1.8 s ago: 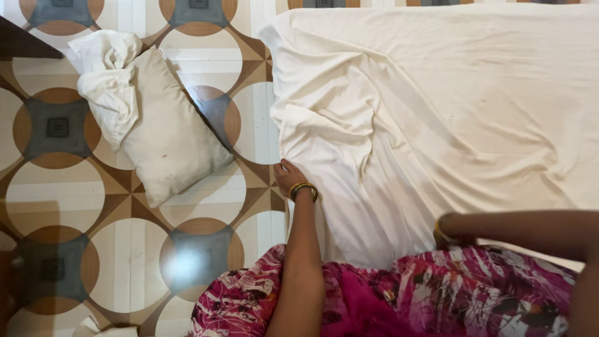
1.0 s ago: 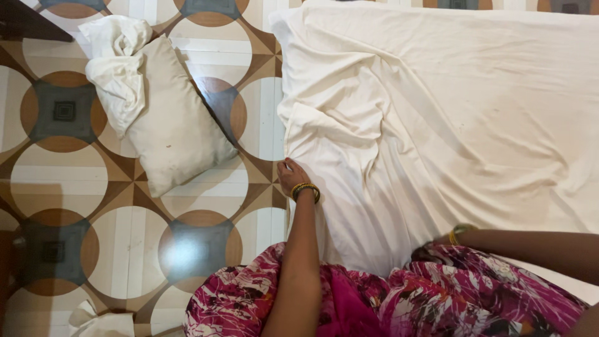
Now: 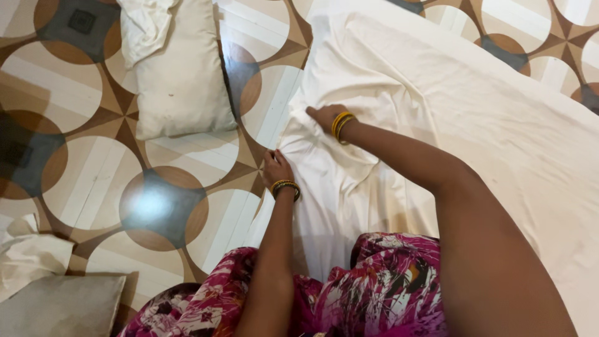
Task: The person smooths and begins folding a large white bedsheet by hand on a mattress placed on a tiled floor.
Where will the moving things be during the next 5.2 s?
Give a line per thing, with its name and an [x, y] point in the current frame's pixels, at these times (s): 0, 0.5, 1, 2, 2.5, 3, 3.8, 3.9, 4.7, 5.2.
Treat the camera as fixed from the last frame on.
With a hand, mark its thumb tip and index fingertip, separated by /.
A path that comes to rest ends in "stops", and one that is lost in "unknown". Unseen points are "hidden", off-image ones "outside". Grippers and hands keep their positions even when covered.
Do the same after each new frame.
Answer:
large white bedsheet: [421, 136] [428, 148] [427, 149] [425, 148] [425, 152] [426, 149] [424, 152] [423, 153] [425, 154] [430, 152]
left hand: [277, 151]/[274, 154] [277, 155]/[275, 153] [270, 157]/[272, 153] [301, 160]/[293, 147] [305, 157]/[288, 140] [305, 157]/[287, 139] [298, 175]/[282, 158] stops
right hand: [322, 117]/[313, 111] [339, 94]/[332, 64] [337, 176]/[316, 156] [348, 169]/[324, 143] [356, 169]/[363, 130] [370, 163]/[369, 129] [339, 185]/[320, 161] [340, 185]/[320, 161] [324, 188]/[309, 162] [330, 188]/[310, 163]

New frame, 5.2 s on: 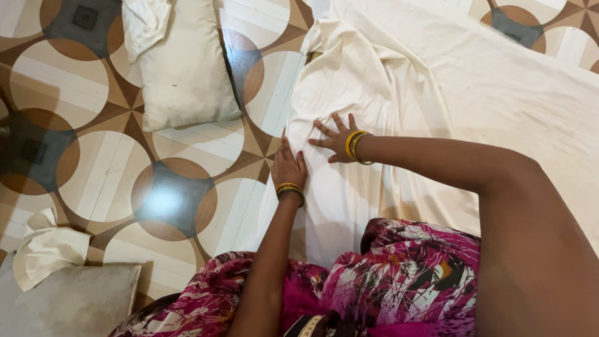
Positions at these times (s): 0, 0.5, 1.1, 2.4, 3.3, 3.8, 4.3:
right hand: [329, 164]/[308, 141] [333, 167]/[315, 141] [341, 175]/[325, 145] stops

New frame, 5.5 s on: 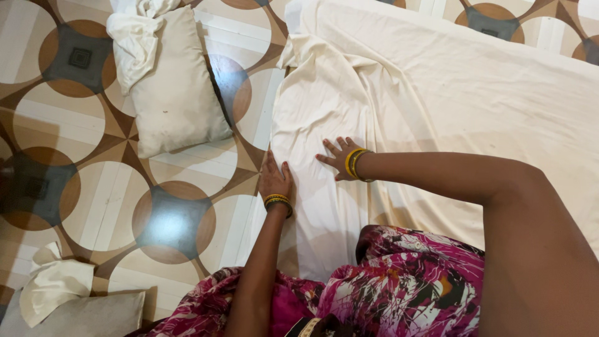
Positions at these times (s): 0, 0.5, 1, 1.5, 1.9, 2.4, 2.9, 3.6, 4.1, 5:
left hand: [285, 162]/[267, 149] [285, 163]/[267, 150] [285, 162]/[267, 149] [286, 162]/[267, 149] [285, 161]/[268, 149] [287, 153]/[268, 146] [287, 150]/[267, 149] [289, 150]/[269, 144] [286, 150]/[267, 146] [293, 171]/[280, 151]
right hand: [336, 180]/[317, 156] [337, 179]/[318, 155] [346, 178]/[325, 157] [358, 173]/[336, 154] [356, 172]/[335, 155] [357, 171]/[335, 156] [357, 172]/[336, 157] [357, 170]/[336, 156] [362, 168]/[336, 156] [363, 169]/[336, 155]

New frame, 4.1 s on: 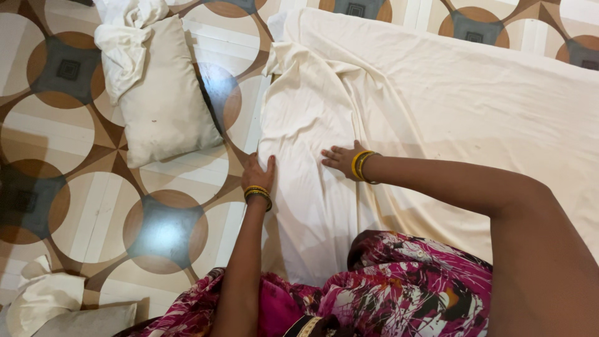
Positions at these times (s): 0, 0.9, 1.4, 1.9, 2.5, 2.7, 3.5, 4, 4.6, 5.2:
large white bedsheet: [410, 134] [403, 134] [402, 134] [406, 132] [413, 122] [414, 112] [403, 116] [399, 115] [394, 110] [410, 86]
left hand: [273, 156]/[254, 153] [280, 177]/[267, 158] [290, 178]/[274, 156] [289, 176]/[274, 155] [297, 135]/[290, 127] [300, 117]/[295, 108] [302, 110]/[290, 93] [303, 110]/[290, 92] [301, 110]/[289, 91] [299, 111]/[283, 91]
right hand: [348, 173]/[323, 161] [350, 174]/[322, 160] [340, 174]/[325, 160] [336, 172]/[333, 171] [343, 116]/[334, 112] [343, 83]/[338, 78] [322, 53]/[306, 46] [301, 23]/[296, 14] outside [346, 92]/[335, 87]

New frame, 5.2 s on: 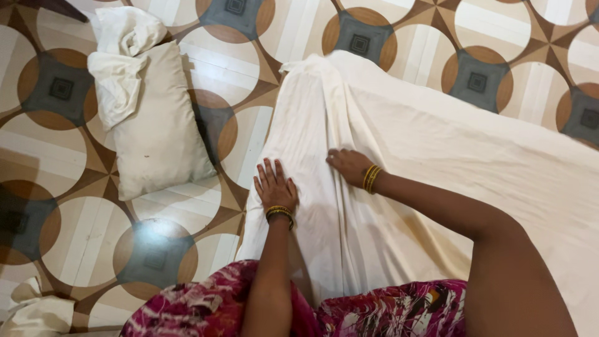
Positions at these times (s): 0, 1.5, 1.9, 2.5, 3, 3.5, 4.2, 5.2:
large white bedsheet: [402, 168] [401, 191] [399, 197] [398, 195] [399, 194] [397, 195] [412, 209] [429, 208]
left hand: [290, 180]/[275, 160] [265, 171]/[257, 162] [256, 181]/[256, 182] [255, 179]/[252, 179] [256, 183]/[254, 182] [273, 186]/[257, 188] [273, 192]/[276, 172] [340, 200]/[337, 177]
right hand: [339, 165]/[328, 158] [324, 209]/[326, 175] [326, 212]/[323, 178] [320, 217]/[315, 184] [324, 218]/[314, 186] [320, 216]/[308, 186] [374, 193]/[370, 184] [388, 178]/[384, 169]

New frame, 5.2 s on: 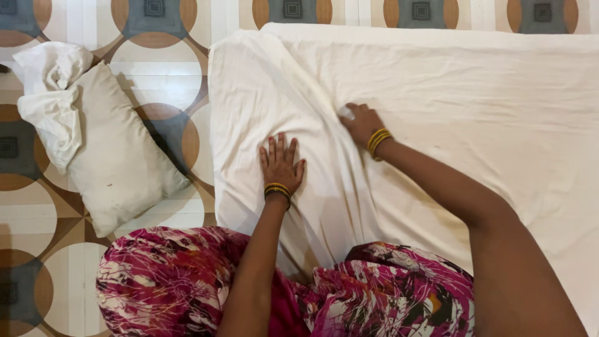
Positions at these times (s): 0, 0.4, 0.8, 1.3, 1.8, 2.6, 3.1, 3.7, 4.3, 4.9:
large white bedsheet: [393, 139] [394, 138] [388, 143] [375, 134] [371, 143] [357, 122] [349, 122] [338, 122] [334, 125] [324, 132]
left hand: [303, 160]/[293, 138] [302, 161]/[294, 138] [302, 160]/[294, 137] [296, 160]/[289, 137] [250, 160]/[230, 145] [230, 164]/[206, 155] [234, 161]/[215, 152] [232, 161]/[213, 151] stops
right hand: [346, 123]/[340, 116] [347, 121]/[327, 111] [371, 100]/[368, 87] [319, 139]/[306, 118] [330, 112]/[339, 87] [252, 139]/[249, 103] [237, 127]/[231, 102] [205, 131]/[198, 108] [217, 136]/[216, 120] [219, 143]/[225, 132]

